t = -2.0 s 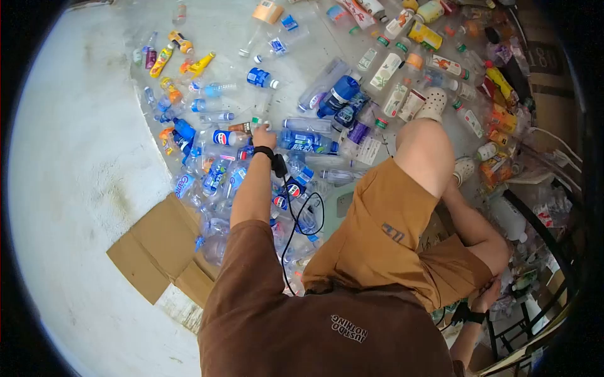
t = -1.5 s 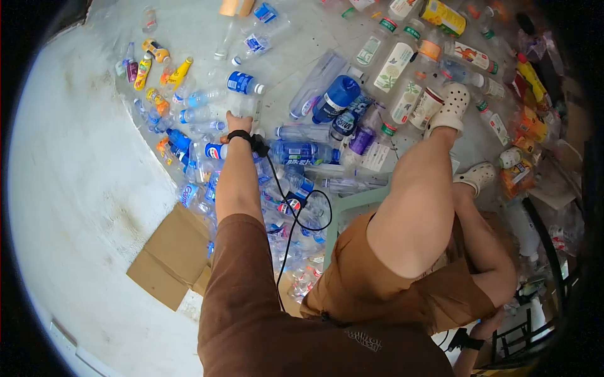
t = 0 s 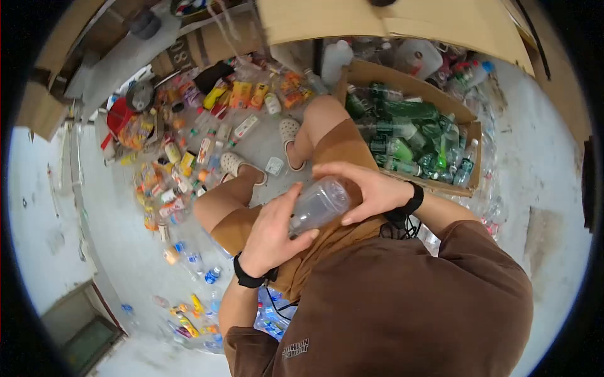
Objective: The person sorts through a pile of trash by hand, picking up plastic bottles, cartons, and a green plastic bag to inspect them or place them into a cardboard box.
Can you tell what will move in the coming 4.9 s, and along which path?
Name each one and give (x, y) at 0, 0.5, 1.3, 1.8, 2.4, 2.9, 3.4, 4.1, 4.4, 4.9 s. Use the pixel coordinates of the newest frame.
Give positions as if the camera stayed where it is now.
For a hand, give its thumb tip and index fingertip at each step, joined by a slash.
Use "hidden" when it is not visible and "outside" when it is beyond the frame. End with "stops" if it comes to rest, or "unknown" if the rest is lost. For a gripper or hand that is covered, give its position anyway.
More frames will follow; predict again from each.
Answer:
clear bottle with white and green label: (319, 205) (385, 101) (377, 116) stops
small square clear bottle with white label: (275, 166) (275, 166) (275, 166) (275, 166) (275, 166) (268, 161) (248, 139) (325, 86) (414, 114) (394, 94)
bottle with dark blue patterned label: (235, 228) (235, 228) (235, 228) (235, 228) (235, 228) (235, 228) (235, 228) (240, 238) (242, 248) (245, 263)
left hand: (311, 232)/(296, 185) (234, 227)/(210, 209) (225, 261)/(212, 258) (225, 249)/(215, 246) (244, 244)/(240, 245) (246, 229)/(242, 234) (249, 235)/(238, 238) (250, 256)/(241, 256) (250, 271)/(243, 270) (249, 280)/(241, 280)
right hand: (346, 225)/(319, 169) (404, 104)/(406, 108) (384, 90)/(389, 88) (253, 165)/(254, 164) (265, 176)/(266, 155) (266, 169)/(266, 152) (236, 136)/(243, 130) (326, 105)/(308, 69) (420, 130)/(417, 98) (399, 109)/(403, 81)

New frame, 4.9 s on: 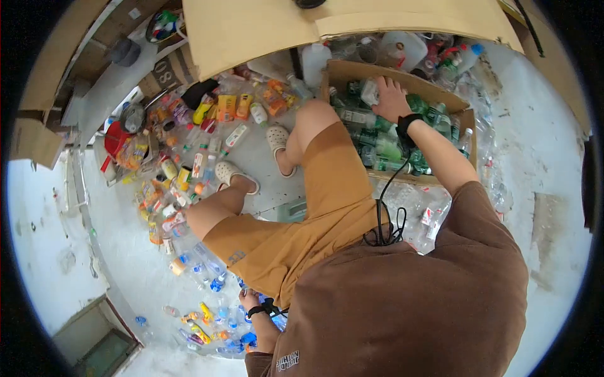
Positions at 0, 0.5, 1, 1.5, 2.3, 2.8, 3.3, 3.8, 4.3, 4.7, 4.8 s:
bottle with dark blue patterned label: (243, 271) (248, 286) (254, 289) hidden hidden hidden hidden hidden hidden hidden hidden
wide solid blue bottle: (218, 245) (218, 245) (218, 245) (218, 245) (218, 245) (218, 245) (219, 248) (218, 277) (243, 315) (310, 346) (306, 345)
left hand: (247, 287)/(240, 286) (260, 296)/(253, 298) (266, 299)/(264, 304) (301, 317)/(301, 321) (250, 284)/(241, 291) (237, 241)/(228, 250) (232, 247)/(235, 248) (229, 286)/(234, 285) (254, 323)/(260, 320) (310, 326)/(314, 331) (303, 324)/(305, 330)
right hand: (376, 107)/(376, 77) (347, 105)/(341, 86) (342, 95)/(339, 88) (309, 105)/(309, 97) (311, 103)/(310, 91) (304, 103)/(306, 92) (306, 95)/(313, 85) (312, 104)/(309, 94) (310, 107)/(306, 98) (306, 111)/(305, 99) (304, 112)/(304, 99)

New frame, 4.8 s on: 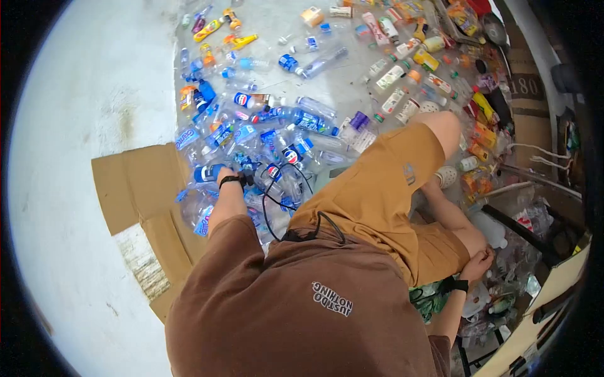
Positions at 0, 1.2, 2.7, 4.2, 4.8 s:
wide solid blue bottle: (209, 173) (232, 163) (232, 163) hidden hidden
left hand: (238, 170)/(228, 172) (359, 114)/(344, 99) (353, 92)/(353, 72) (461, 69)/(466, 58) (502, 100)/(505, 93)
right hand: (484, 251)/(489, 248) (490, 247)/(492, 249) (399, 297)/(404, 296) (471, 270)/(471, 264) (463, 215)/(466, 217)

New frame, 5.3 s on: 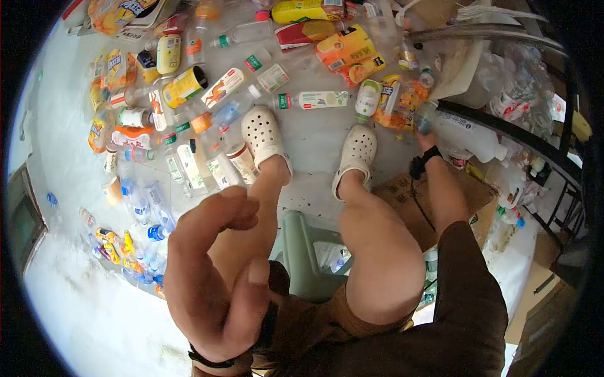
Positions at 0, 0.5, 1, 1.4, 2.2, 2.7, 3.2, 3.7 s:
cloudy bottle with pale blue label: (426, 117) (439, 158) (466, 278) (432, 282) (418, 305) hidden hidden hidden
left hand: (257, 268)/(223, 200) (377, 285)/(397, 253) outside (218, 371)/(204, 364) outside (369, 292)/(380, 265) (376, 313)/(397, 294) (376, 296)/(413, 261)
right hand: (415, 131)/(425, 133) (435, 169)/(432, 164) (451, 287)/(461, 276) (422, 298)/(435, 289) (443, 292)/(446, 282) (429, 210)/(427, 194) (341, 118)/(336, 91) (359, 85)/(366, 71)

